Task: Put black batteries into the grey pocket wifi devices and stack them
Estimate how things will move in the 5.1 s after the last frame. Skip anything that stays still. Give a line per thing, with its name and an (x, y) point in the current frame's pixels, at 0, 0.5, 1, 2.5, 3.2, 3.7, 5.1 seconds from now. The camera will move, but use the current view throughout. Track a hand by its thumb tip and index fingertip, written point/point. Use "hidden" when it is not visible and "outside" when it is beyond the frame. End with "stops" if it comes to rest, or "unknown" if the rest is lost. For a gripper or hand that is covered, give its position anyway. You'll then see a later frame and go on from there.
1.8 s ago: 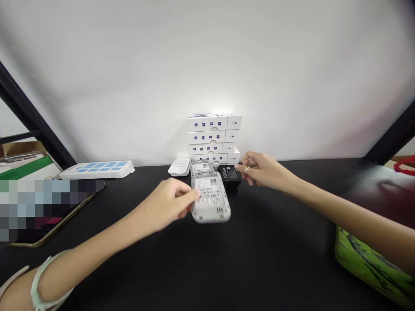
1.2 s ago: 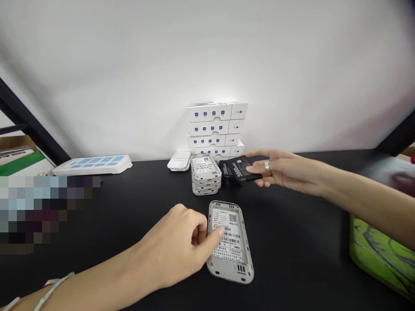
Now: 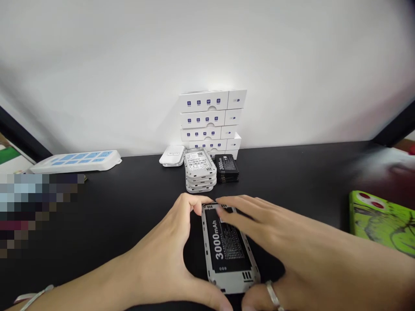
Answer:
grey pocket wifi device: (229, 245) (243, 180) (249, 155) (251, 157) stops
grey pocket wifi device: (200, 162) (200, 162) (200, 162) (226, 243) (223, 248) (224, 248) (267, 189)
black 3000mAh battery: (226, 239) (241, 180) (248, 151) (250, 154) stops
black 3000mAh battery: (226, 164) (226, 164) (226, 164) (228, 166) (221, 233) (223, 242) (266, 184)
left hand: outside/(209, 209) (238, 297)/(214, 217) (225, 249)/(212, 209) (236, 299)/(208, 198) (236, 305)/(204, 194) (232, 307)/(204, 195) (207, 185)/(198, 144)

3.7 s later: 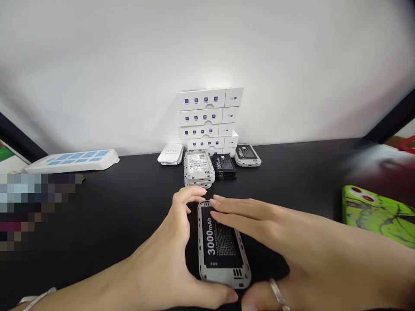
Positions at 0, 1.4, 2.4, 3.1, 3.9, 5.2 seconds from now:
grey pocket wifi device: (222, 242) (265, 185) stops
grey pocket wifi device: (198, 166) (199, 168) (224, 249) (223, 247) (265, 164) hidden
grey pocket wifi device: hidden hidden (198, 169) (198, 169) (198, 169) (223, 227)
black 3000mAh battery: (221, 237) (263, 180) stops
black 3000mAh battery: (223, 164) (223, 164) (227, 168) (221, 239) (265, 159) hidden
left hand: (230, 299)/(203, 192) (205, 182)/(196, 142) outside/(212, 197) outside/(203, 188) (240, 304)/(205, 192) (225, 266)/(212, 181)
right hand: (242, 304)/(212, 214) (262, 189)/(250, 168) (233, 183)/(233, 161) (236, 282)/(213, 216) (275, 184)/(264, 154) (227, 188)/(218, 162)

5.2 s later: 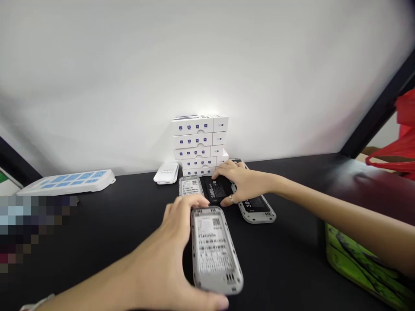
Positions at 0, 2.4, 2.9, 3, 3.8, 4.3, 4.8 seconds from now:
grey pocket wifi device: (215, 249) (219, 256) (218, 259) (219, 261) (260, 203) (264, 208) (264, 208)
grey pocket wifi device: (191, 187) (191, 187) (191, 187) (191, 187) (191, 191) (196, 210) (212, 241)
black 3000mAh battery: (217, 187) (217, 250) (217, 255) (218, 261) (259, 198) (263, 205) (263, 205)
black 3000mAh battery: hidden (215, 186) (215, 186) (215, 186) (215, 186) (217, 187) (223, 190)
phone in green patterned case: (370, 261) hidden (337, 242) stops
left hand: (219, 290)/(204, 202) (225, 298)/(201, 211) outside/(201, 211) outside/(204, 219) (190, 203)/(188, 188) (196, 234)/(191, 204) (209, 291)/(199, 207)

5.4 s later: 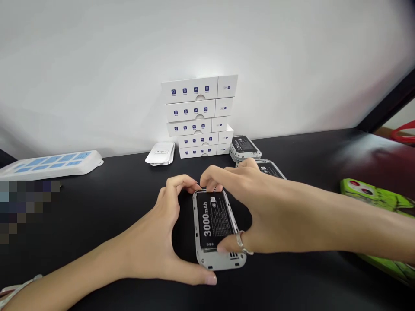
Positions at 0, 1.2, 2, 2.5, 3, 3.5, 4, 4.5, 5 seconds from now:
grey pocket wifi device: (269, 170) (269, 170) (269, 170) (275, 184) (235, 240) (218, 233) (215, 224) (218, 246) (219, 247)
grey pocket wifi device: (217, 229) (234, 223) (247, 142) stops
black 3000mAh battery: (267, 170) (267, 170) (267, 170) (274, 179) (233, 234) (217, 227) (222, 163) (223, 180) (219, 177)
black 3000mAh battery: (215, 219) (231, 214) (246, 139) stops
left hand: (213, 283)/(197, 189) (219, 272)/(193, 180) (213, 235)/(195, 184) (211, 236)/(195, 184) (220, 292)/(197, 183) (216, 285)/(196, 190) (212, 264)/(190, 191) (211, 310)/(199, 208) (212, 307)/(201, 207)
right hand: (222, 241)/(207, 198) (255, 260)/(218, 198) (259, 159)/(256, 137) (286, 206)/(268, 169) (254, 284)/(235, 214) (234, 287)/(216, 208) (221, 170)/(217, 159) (228, 186)/(213, 174) (219, 191)/(214, 168)

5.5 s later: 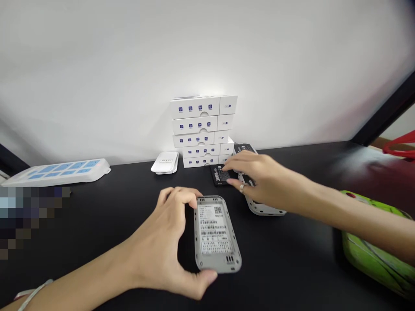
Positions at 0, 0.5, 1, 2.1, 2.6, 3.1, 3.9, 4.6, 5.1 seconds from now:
grey pocket wifi device: (261, 199) (263, 193) (265, 215) (240, 250) (237, 248) (236, 247) (199, 187) (196, 177) (196, 176)
grey pocket wifi device: (216, 233) (196, 181) (197, 181) (197, 181) (197, 181) (197, 181) hidden hidden hidden
grey pocket wifi device: (245, 151) (245, 151) (245, 151) (245, 151) (245, 151) (245, 151) (244, 159) (256, 153) (239, 250)
black 3000mAh battery: hidden (262, 189) (264, 209) (239, 241) (227, 181) (223, 175) stops
black 3000mAh battery: (244, 149) (244, 149) (244, 149) (244, 149) (244, 149) (244, 149) (250, 149) (256, 149) (237, 242)
left hand: (203, 269)/(196, 209) (194, 196)/(184, 169) (205, 218)/(197, 183) (232, 303)/(210, 207) (230, 300)/(207, 207) (229, 300)/(206, 208) (196, 209)/(176, 180) (190, 193)/(187, 169) outside/(219, 209)
right hand: (232, 178)/(222, 175) (278, 217)/(255, 181) (282, 249)/(259, 196) (245, 262)/(222, 216) (226, 183)/(227, 187) (234, 187)/(225, 182) (238, 168)/(232, 158) (254, 178)/(242, 130) outside/(219, 217)

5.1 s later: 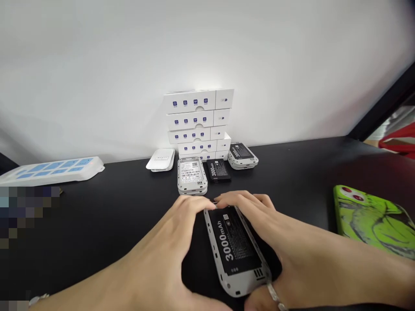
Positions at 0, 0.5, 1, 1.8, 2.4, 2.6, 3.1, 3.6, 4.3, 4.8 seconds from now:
grey pocket wifi device: (243, 155) (243, 155) (243, 155) (243, 155) (243, 155) (243, 155) (249, 153) (233, 235) (222, 240) (229, 259)
grey pocket wifi device: (235, 248) (232, 252) (228, 244) (223, 236) (195, 181) (192, 175) (192, 170) stops
black 3000mAh battery: (241, 151) (241, 151) (241, 151) (241, 151) (241, 151) (241, 151) (248, 150) (230, 228) (221, 235) (228, 249)
black 3000mAh battery: (233, 239) (228, 240) (227, 232) (223, 170) (219, 167) stops
left hand: outside/(215, 207) outside/(215, 210) (230, 300)/(205, 204) (227, 283)/(203, 203) (193, 207)/(176, 172) (188, 190)/(175, 163) (197, 205)/(188, 181) (232, 302)/(208, 197) (218, 276)/(205, 201) outside/(206, 213)
right hand: outside/(216, 214) (233, 287)/(228, 221) (233, 232)/(216, 198) (224, 183)/(216, 167) (239, 155)/(234, 136) (245, 167)/(236, 132) (245, 168)/(242, 134) (251, 291)/(232, 203) (238, 307)/(218, 212) (236, 298)/(230, 218)

